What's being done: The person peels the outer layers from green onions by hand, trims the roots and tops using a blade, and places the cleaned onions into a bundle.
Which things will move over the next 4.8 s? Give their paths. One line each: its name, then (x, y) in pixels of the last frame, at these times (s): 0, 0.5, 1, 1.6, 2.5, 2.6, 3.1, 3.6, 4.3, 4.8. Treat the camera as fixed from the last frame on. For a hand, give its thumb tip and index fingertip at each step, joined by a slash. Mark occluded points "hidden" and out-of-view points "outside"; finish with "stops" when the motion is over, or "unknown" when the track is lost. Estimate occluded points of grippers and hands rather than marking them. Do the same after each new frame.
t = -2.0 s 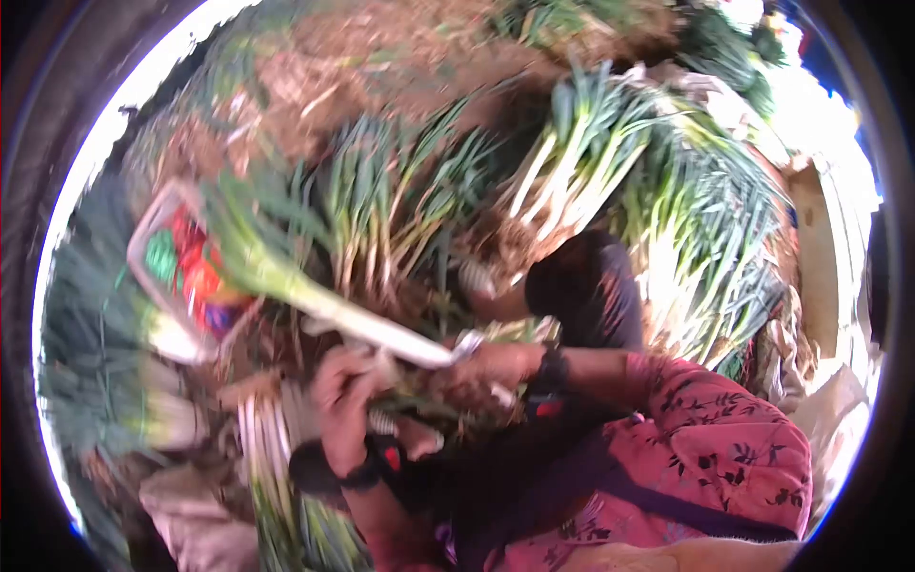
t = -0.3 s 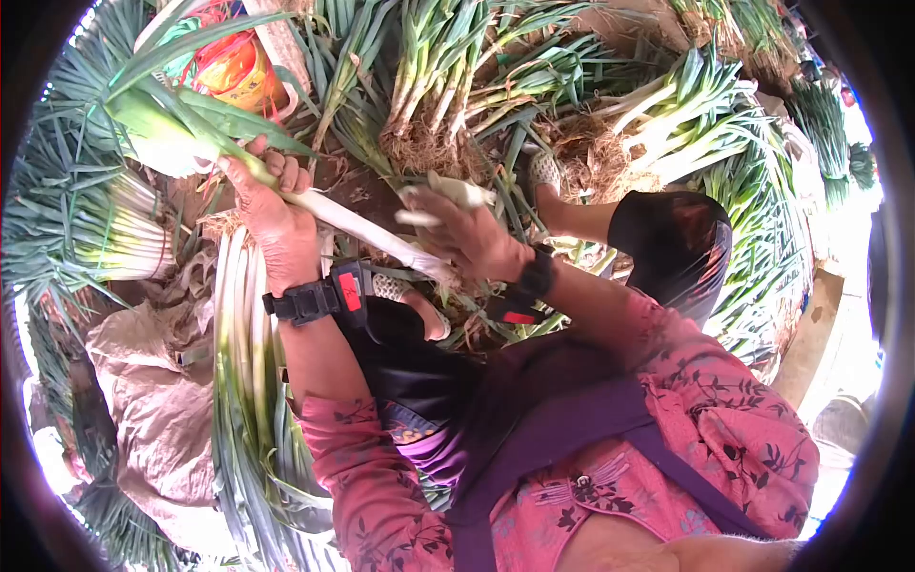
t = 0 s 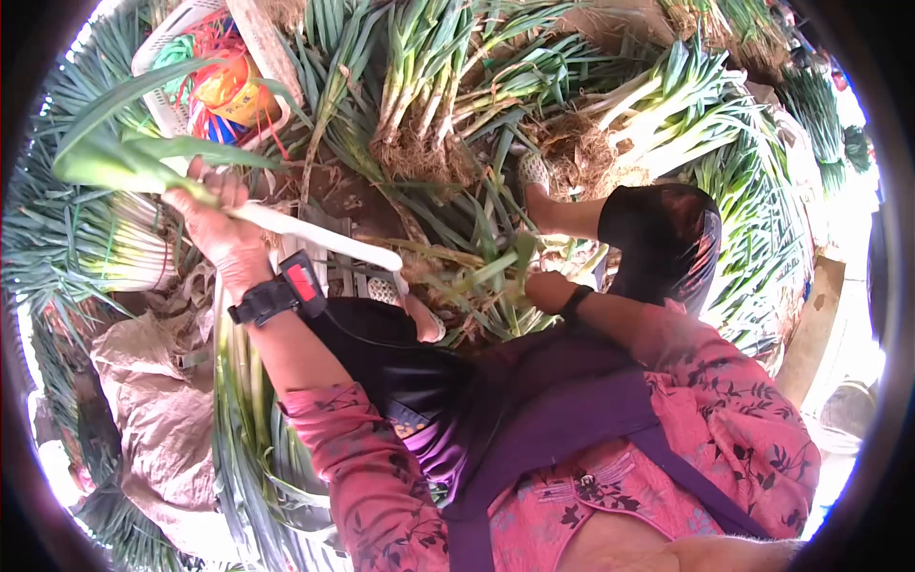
green onion with long white stalk: (214, 200) (243, 184) (271, 163) (356, 182) (171, 439) (215, 432) (223, 356) stops
left hand: (167, 192)/(208, 158) (196, 189)/(236, 135) (226, 169)/(284, 115) (350, 152)/(347, 151) (152, 476)/(153, 443) (226, 468)/(229, 448) (293, 471)/(288, 460) (300, 551)/(297, 560) (278, 533)/(261, 514) (345, 521)/(341, 527)
right hand: (522, 295)/(515, 284) (451, 262)/(446, 247) (438, 287)/(443, 277) (430, 280)/(427, 268) (190, 298)/(173, 300) (216, 310)/(206, 313) (250, 299)/(234, 306) (267, 300)/(245, 309) (260, 306)/(245, 310) (261, 308)/(248, 308)

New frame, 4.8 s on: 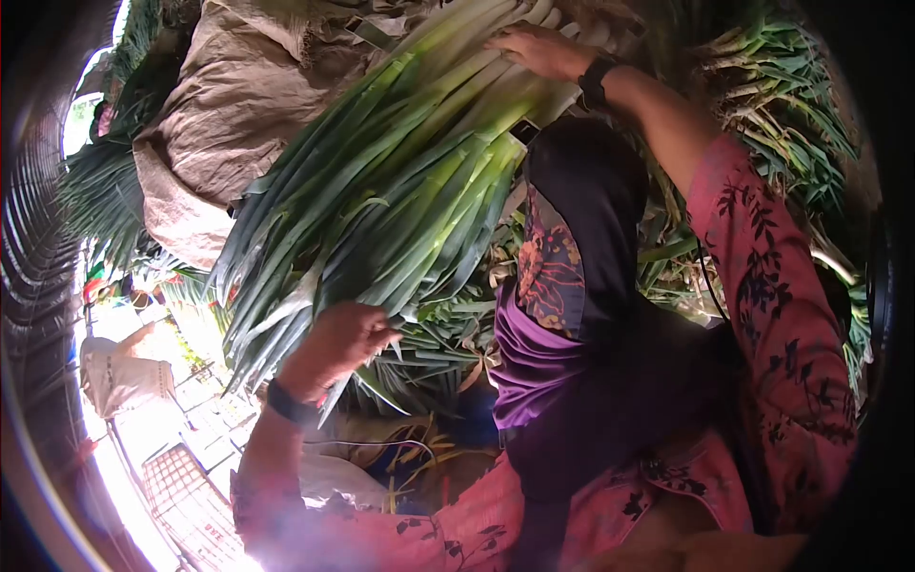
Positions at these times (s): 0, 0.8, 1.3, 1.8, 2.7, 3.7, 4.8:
left hand: (398, 335)/(382, 337) (342, 298)/(305, 278) (306, 246)/(314, 253) (192, 345)/(196, 330) (357, 238)/(339, 236) (378, 124)/(387, 103) (446, 119)/(445, 101)
right hand: (505, 56)/(486, 44) (508, 56)/(489, 42) (501, 62)/(487, 42) (499, 63)/(490, 44) (498, 67)/(489, 48) (533, 82)/(521, 56) (671, 245)/(667, 237)

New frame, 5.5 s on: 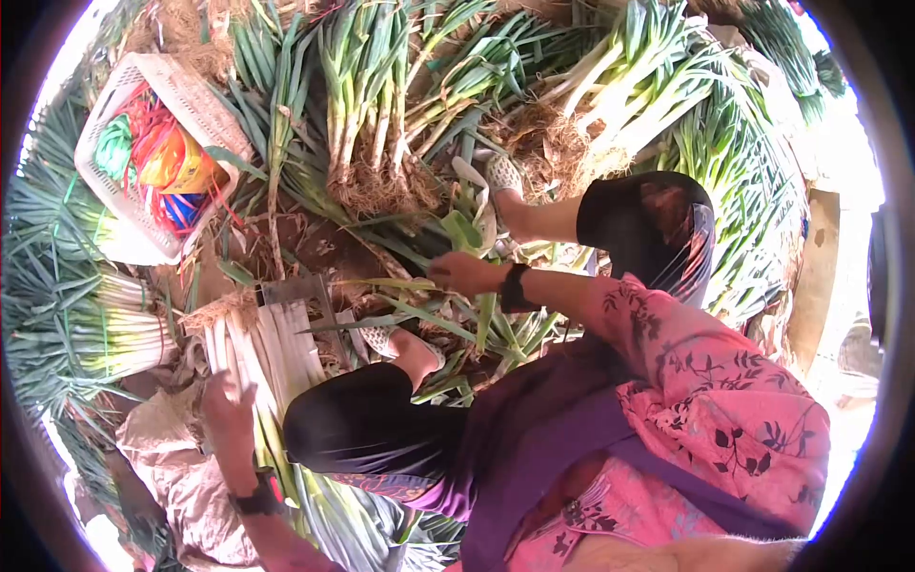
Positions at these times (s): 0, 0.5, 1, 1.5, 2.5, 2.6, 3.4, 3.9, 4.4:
green onion with slender curved stalk: (402, 100) (394, 98) (363, 103) (430, 160) (285, 267) (287, 265) (248, 284) (256, 278) (306, 245)
left hand: (251, 389)/(227, 375) (373, 261)/(375, 247) (373, 262)/(378, 252) (369, 237)/(372, 237) (240, 245)/(249, 213) (240, 250)/(250, 212) (192, 288)/(204, 240) (201, 275)/(211, 229) (304, 250)/(295, 204)
right hand: (432, 279)/(433, 277) (400, 159)/(402, 166) (374, 157)/(370, 187) (428, 176)/(430, 193) (317, 254)/(311, 260) (327, 232)/(318, 246) (327, 297)/(312, 262) (413, 366)/(404, 358) (388, 295)/(399, 275)

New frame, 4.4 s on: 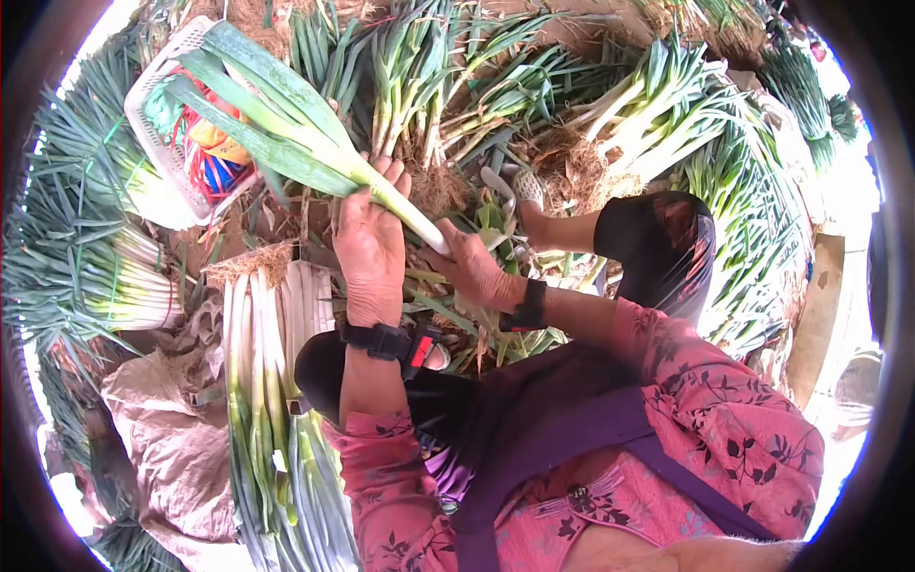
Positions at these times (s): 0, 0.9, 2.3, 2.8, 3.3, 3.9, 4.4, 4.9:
green onion with slender curved stalk: (372, 180) (356, 188) (341, 179) (245, 219) (278, 207) (274, 205) (292, 205) (434, 144)
left hand: (366, 187)/(362, 154) (358, 214)/(371, 178) (319, 166)/(348, 141) (210, 213)/(225, 183) (234, 200)/(268, 160) (232, 194)/(269, 163) (272, 188)/(272, 183) (434, 164)/(450, 162)
right hand: (422, 257)/(434, 241) (437, 312)/(433, 311) (434, 284)/(430, 261) (486, 313)/(477, 306) (373, 248)/(351, 240) (536, 312)/(524, 306) (574, 277)/(564, 260) (531, 123)/(492, 114)

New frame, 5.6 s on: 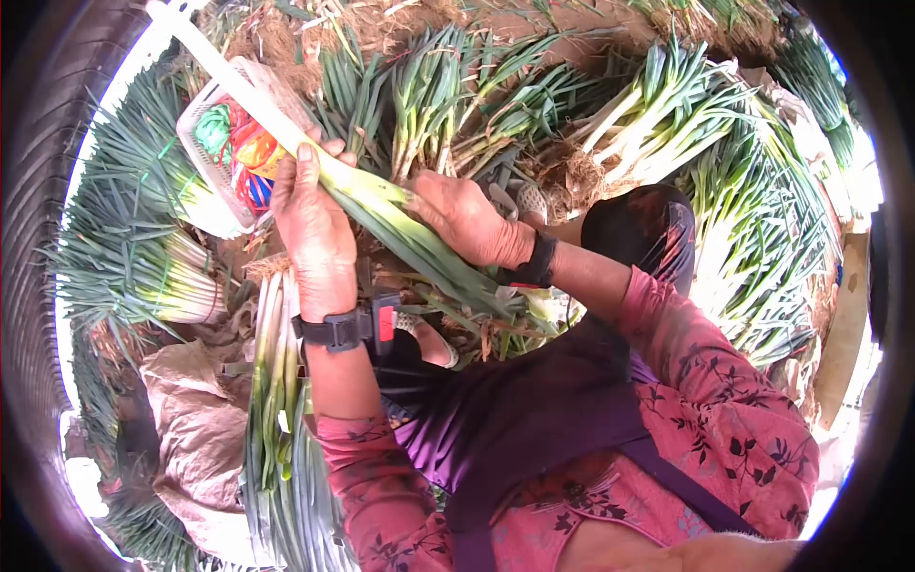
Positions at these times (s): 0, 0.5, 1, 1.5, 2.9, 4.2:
green onion with slender curved stalk: (315, 157) (78, 361) (237, 421) (261, 379) hidden hidden
green onion with broad fanned leaves: hidden hidden hidden hidden (447, 145) (362, 217)
left hand: (302, 147)/(319, 133) (70, 349)/(70, 342) (238, 429)/(225, 414) (271, 392)/(266, 376) (295, 373)/(269, 341) (302, 173)/(309, 164)
right hand: (409, 217)/(412, 198) (486, 266)/(480, 242) (475, 305)/(472, 292) (482, 310)/(478, 302) (448, 206)/(448, 211) (380, 229)/(379, 221)

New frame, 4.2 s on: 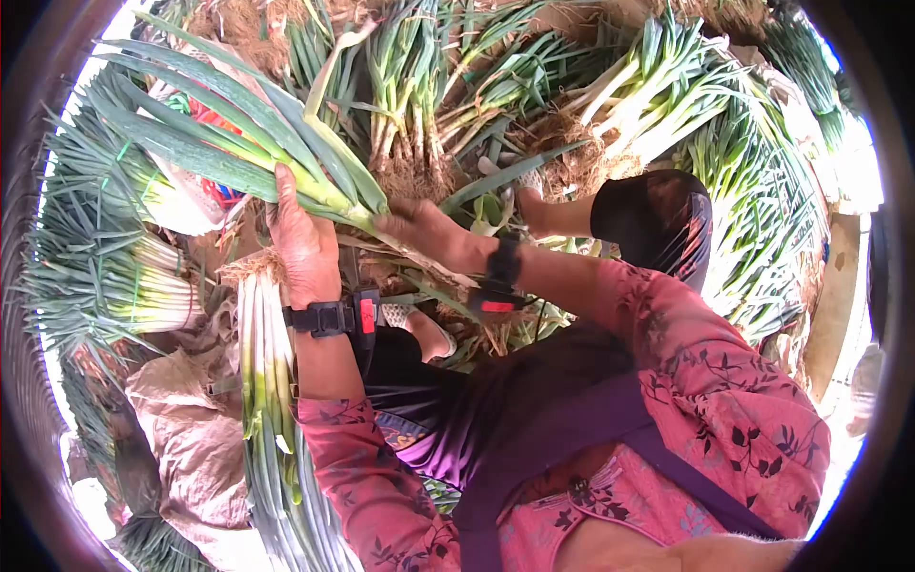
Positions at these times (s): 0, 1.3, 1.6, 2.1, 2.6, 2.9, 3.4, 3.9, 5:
green onion with broad fanned leaves: (355, 216) (382, 199) (375, 198) (359, 165) (366, 174) (360, 176) (317, 208) (308, 236) (242, 276)
left hand: (279, 169)/(285, 156) (358, 192)/(366, 171) (359, 201)/(366, 177) (373, 209)/(365, 201) (452, 218)/(447, 218) (333, 190)/(323, 180) (242, 196)/(267, 167) (228, 230)/(252, 213) (173, 287)/(189, 253)
right hand: (379, 229)/(374, 217) (439, 270)/(441, 256) (452, 291)/(458, 292) (438, 269)/(440, 255) (444, 274)/(445, 251) (449, 261)/(447, 264) (424, 251)/(406, 224) (488, 290)/(478, 282) (471, 243)/(468, 234)

